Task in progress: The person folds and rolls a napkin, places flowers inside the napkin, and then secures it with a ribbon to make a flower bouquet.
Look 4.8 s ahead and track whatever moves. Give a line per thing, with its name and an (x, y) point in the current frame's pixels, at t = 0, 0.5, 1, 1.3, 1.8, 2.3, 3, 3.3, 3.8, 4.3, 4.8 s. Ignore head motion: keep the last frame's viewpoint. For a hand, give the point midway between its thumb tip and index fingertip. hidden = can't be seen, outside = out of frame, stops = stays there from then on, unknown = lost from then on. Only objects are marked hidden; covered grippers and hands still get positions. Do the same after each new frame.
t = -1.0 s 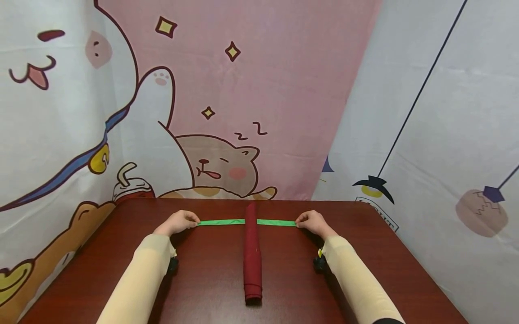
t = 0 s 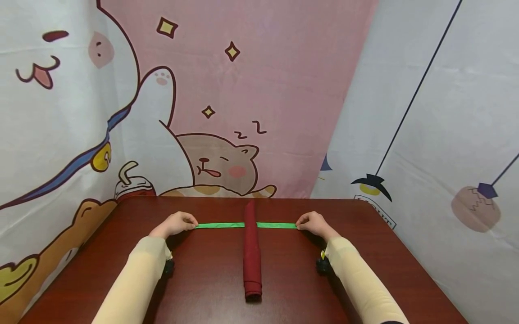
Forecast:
green satin ribbon: (242, 225) (242, 228) (242, 231) (242, 233) (241, 239) stops
left hand: (200, 228) (199, 230) (199, 233) (198, 235) (197, 240) (196, 243) (206, 226) (223, 231) (242, 231) (249, 234) (247, 234)
right hand: (303, 227) (304, 230) (305, 233) (306, 235) (307, 239) (309, 241) (302, 224) (281, 225) (264, 229) stops

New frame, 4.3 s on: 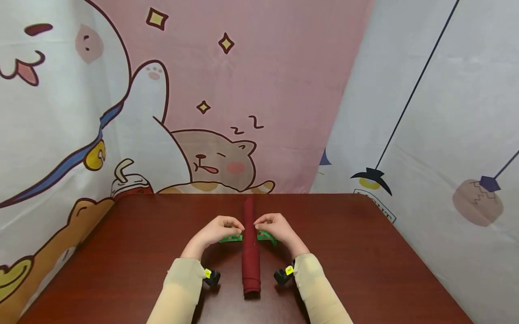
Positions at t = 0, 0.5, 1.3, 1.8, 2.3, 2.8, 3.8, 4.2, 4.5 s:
green satin ribbon: (238, 238) (239, 238) (238, 236) (254, 238) (245, 237) (243, 237) (245, 232) (246, 230) (248, 228)

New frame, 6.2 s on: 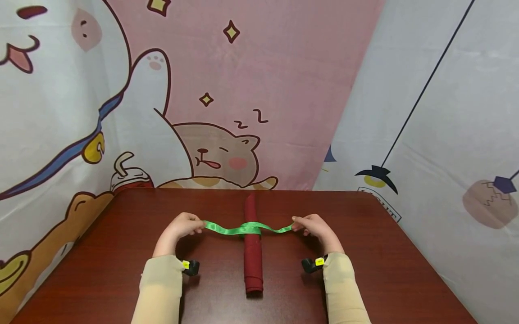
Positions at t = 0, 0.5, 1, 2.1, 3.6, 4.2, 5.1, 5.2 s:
left hand: (208, 229) (204, 233) (202, 234) (184, 230) (254, 222) (251, 233) (252, 230) (254, 229)
right hand: (299, 224) (308, 224) (308, 225) (319, 225) (266, 221) (267, 226) (267, 223) (267, 222)

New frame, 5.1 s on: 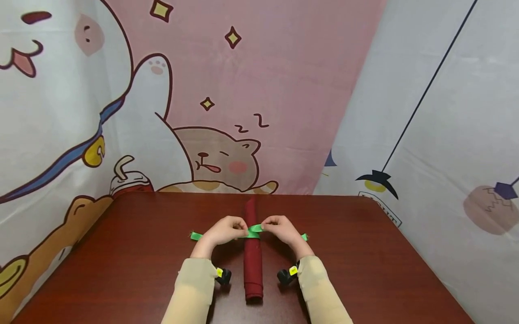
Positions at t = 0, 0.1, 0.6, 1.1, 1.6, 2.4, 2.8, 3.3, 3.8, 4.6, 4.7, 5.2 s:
right hand: (267, 227) (267, 226) (267, 228) (267, 228) (268, 229) (268, 228) (269, 229) (260, 237) (258, 237) (266, 233) (267, 233) (262, 235)

